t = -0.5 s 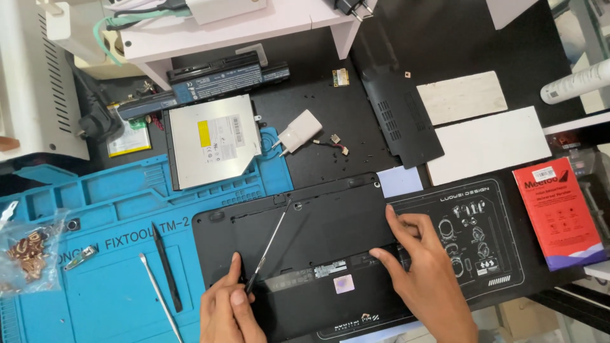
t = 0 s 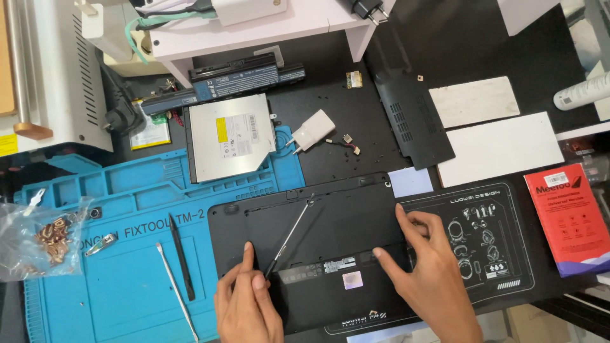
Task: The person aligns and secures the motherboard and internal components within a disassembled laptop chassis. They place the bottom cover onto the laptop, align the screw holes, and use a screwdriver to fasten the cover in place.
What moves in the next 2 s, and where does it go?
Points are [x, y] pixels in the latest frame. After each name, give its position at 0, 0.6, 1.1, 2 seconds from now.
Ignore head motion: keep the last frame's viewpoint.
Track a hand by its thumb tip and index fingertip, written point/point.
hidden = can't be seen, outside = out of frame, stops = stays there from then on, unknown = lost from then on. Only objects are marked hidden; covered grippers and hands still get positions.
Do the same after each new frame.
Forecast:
thin screwdriver with black handle: [284, 245] [266, 238] [273, 234] [271, 235]
left hand: [258, 272]/[260, 270] [239, 271]/[245, 260] [245, 269]/[249, 260] [242, 263]/[253, 272]
right hand: [376, 251]/[396, 205] [305, 277]/[309, 210] [301, 276]/[311, 209] [307, 271]/[329, 204]

